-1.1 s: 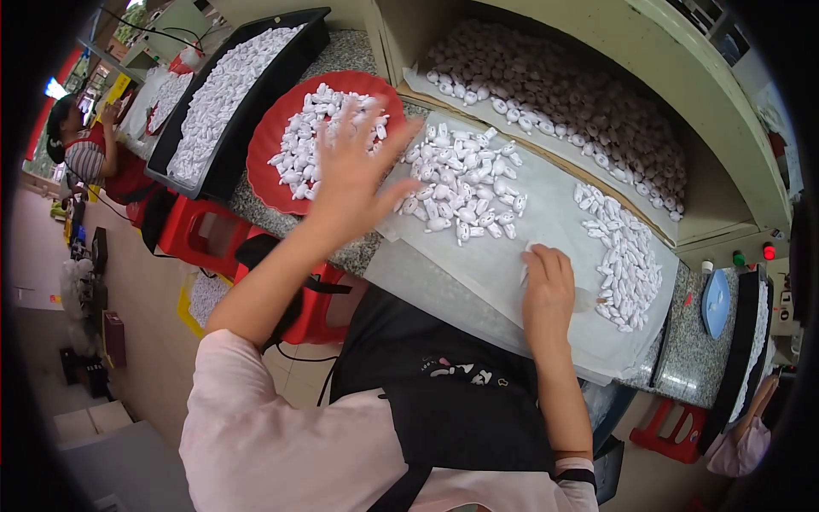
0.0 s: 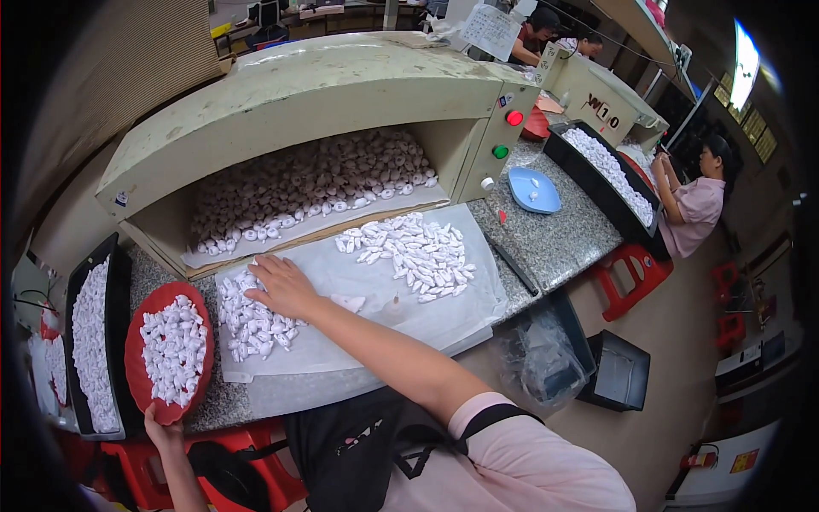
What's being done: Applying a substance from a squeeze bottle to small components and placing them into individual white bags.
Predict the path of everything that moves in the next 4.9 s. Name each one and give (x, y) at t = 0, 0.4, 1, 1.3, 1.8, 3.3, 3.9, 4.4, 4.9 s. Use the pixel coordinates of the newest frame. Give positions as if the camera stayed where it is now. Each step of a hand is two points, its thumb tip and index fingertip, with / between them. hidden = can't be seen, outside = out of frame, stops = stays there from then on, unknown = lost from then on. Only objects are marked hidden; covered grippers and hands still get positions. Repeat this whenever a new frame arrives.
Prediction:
red scalloped plastic bowl: (170, 352) (194, 478) (278, 456) (291, 432) (300, 432) (305, 429) (306, 424) (301, 433) (289, 436)
bunch of small white components: (256, 314) (255, 326) (258, 321) (257, 332) (245, 384) (265, 376) (277, 392) (276, 465) hidden
left hand: (150, 402)/(156, 392) outside/(181, 505) (256, 498)/(254, 487) (256, 468)/(255, 461) (262, 466)/(262, 457) (263, 465)/(263, 455) (266, 463)/(267, 452) (267, 467)/(266, 456) (267, 487)/(266, 474)
right hand: (251, 293)/(256, 265) (245, 304)/(249, 274) (264, 288)/(268, 265) (264, 302)/(268, 274) (279, 411)/(272, 394) (254, 367)/(248, 351) (280, 369)/(265, 342) (275, 441)/(251, 432) (283, 467)/(264, 470)

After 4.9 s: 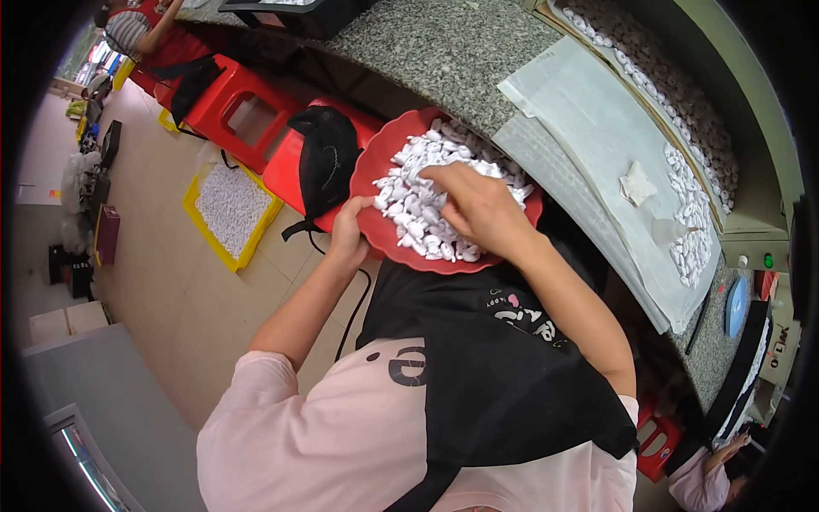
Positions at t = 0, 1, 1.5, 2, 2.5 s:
red scalloped plastic bowl: (444, 192) (440, 26) (501, 6) stops
left hand: (367, 200)/(379, 191) (369, 15)/(374, 12) (645, 121)/(661, 106) (719, 150)/(720, 136) (664, 66)/(664, 58)
right hand: (449, 200)/(432, 180) (598, 206)/(594, 192) (669, 273)/(673, 263) (723, 213)/(730, 202) (708, 131)/(713, 130)

